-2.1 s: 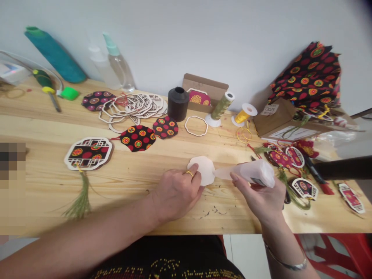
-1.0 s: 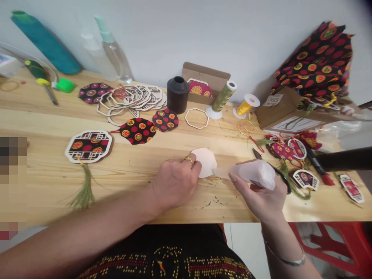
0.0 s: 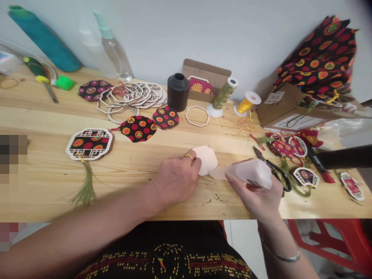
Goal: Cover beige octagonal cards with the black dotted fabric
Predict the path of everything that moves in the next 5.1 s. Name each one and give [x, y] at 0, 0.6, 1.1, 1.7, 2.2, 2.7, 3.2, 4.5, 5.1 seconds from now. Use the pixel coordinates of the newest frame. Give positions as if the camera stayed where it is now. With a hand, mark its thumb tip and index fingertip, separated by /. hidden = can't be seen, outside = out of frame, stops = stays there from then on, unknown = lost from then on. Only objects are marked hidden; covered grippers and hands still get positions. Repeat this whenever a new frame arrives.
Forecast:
translucent white glue bottle: [248, 172] [264, 162] [231, 155] [219, 151] [219, 150] [223, 144] [229, 148] [225, 163] [231, 170]
left hand: [192, 168]/[194, 166] [190, 164]/[195, 160] [180, 148]/[183, 141] [182, 154]/[185, 147] [185, 156]/[188, 149] stops
right hand: [228, 175]/[235, 177] [246, 160]/[251, 159] [213, 158]/[218, 157] [202, 156]/[209, 153] [202, 153]/[209, 152] [206, 149]/[212, 148] [210, 152]/[217, 152] [208, 169]/[213, 166] [212, 174]/[217, 174]

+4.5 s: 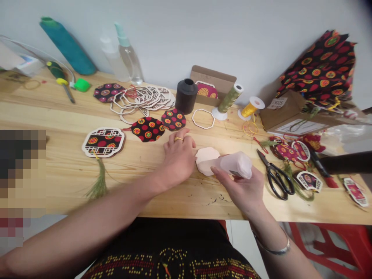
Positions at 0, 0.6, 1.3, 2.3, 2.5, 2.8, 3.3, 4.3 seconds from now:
translucent white glue bottle: [231, 164] [237, 170] [251, 174] [248, 157] [249, 163] [275, 154] [289, 126] [246, 107]
left hand: [193, 155]/[195, 149] [193, 155]/[195, 149] [193, 155]/[194, 150] [192, 155]/[193, 149] [192, 155]/[193, 150] [192, 155]/[193, 150] [185, 141]/[190, 138] [171, 124]/[176, 130]
right hand: [214, 168]/[220, 166] [218, 173]/[224, 174] [232, 175]/[237, 175] [230, 159]/[235, 159] [232, 165]/[237, 167] [279, 157]/[265, 159] [283, 146]/[294, 121] [236, 113]/[242, 110]

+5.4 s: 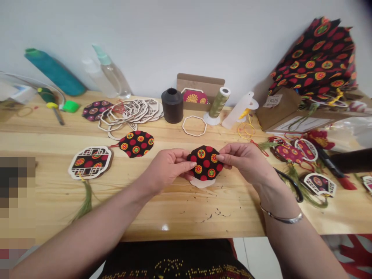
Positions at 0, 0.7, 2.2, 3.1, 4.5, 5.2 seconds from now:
black dotted fabric piece: [205, 163] [206, 176] [205, 172] [206, 178] [203, 172] [203, 172]
left hand: [200, 163]/[200, 161] [196, 176]/[191, 184] [196, 158]/[196, 169] [196, 173]/[196, 178] [187, 166]/[188, 172] [187, 167]/[188, 172]
right hand: [216, 156]/[219, 159] [213, 169]/[219, 171] [214, 165]/[217, 168] [213, 171]/[217, 173] [211, 161]/[213, 166] [211, 160]/[213, 166]

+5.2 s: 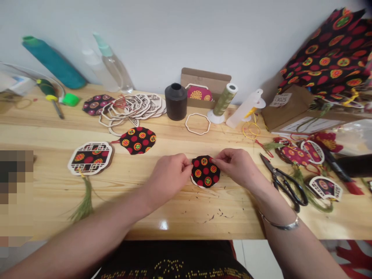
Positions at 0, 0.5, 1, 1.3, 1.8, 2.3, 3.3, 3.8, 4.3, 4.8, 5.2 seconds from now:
left hand: [189, 166]/[190, 171] [189, 166]/[190, 171] [190, 166]/[190, 170] [190, 165]/[190, 171] [189, 164]/[190, 170] [189, 163]/[190, 169] [183, 156]/[186, 149] [183, 157]/[186, 148] [184, 158]/[187, 149] [184, 157]/[187, 148] [190, 161]/[193, 150]
right hand: [214, 160]/[216, 165] [214, 160]/[216, 165] [214, 160]/[216, 166] [214, 160]/[215, 166] [214, 161]/[216, 167] [214, 160]/[216, 167] [220, 170]/[204, 177] [217, 172]/[206, 180] [215, 170]/[206, 178] [215, 173]/[206, 183] [220, 176]/[212, 189]

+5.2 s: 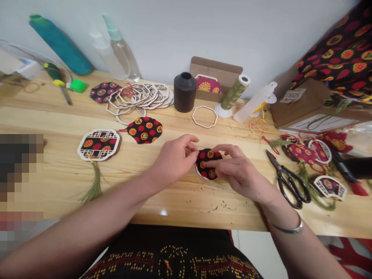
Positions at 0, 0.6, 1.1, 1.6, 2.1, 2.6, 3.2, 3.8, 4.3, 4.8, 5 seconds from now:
left hand: [196, 153]/[199, 142] [200, 170]/[213, 169] [196, 172]/[209, 168] [194, 169]/[207, 171] [196, 168]/[203, 173] [197, 172]/[209, 173] [199, 178]/[217, 178] [199, 168]/[209, 165] [199, 169]/[206, 169] [199, 169]/[207, 167] [198, 162]/[202, 153]
right hand: [225, 168]/[217, 181] [231, 149]/[229, 153] [233, 152]/[223, 152] [237, 160]/[228, 168] [239, 162]/[232, 171] [239, 162]/[234, 171] [243, 165]/[241, 175] [245, 160]/[243, 169] [244, 162]/[243, 172] [241, 164]/[238, 174] [238, 159]/[231, 165]

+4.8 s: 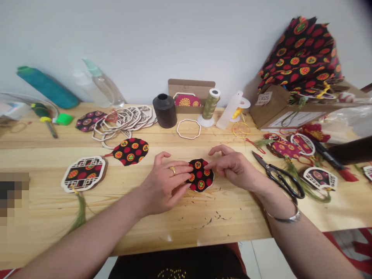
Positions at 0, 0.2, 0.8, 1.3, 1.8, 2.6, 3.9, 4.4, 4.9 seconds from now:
black dotted fabric piece: [200, 175] [199, 176] [198, 176] [198, 175] [191, 173] [198, 168] [192, 170] stops
left hand: [188, 183]/[195, 180] [185, 175]/[188, 166] [194, 193]/[191, 151] [192, 179]/[185, 148] [187, 167]/[190, 161] [193, 160]/[194, 158] [178, 150]/[191, 156] [190, 161]/[195, 161] [187, 155]/[193, 158]
right hand: [229, 170]/[226, 182] [225, 166]/[217, 173] [207, 190]/[197, 153] [207, 185]/[197, 151] [202, 179]/[199, 136] [198, 153]/[201, 155] [198, 154]/[200, 159] [200, 151]/[202, 164] [203, 147]/[202, 164]

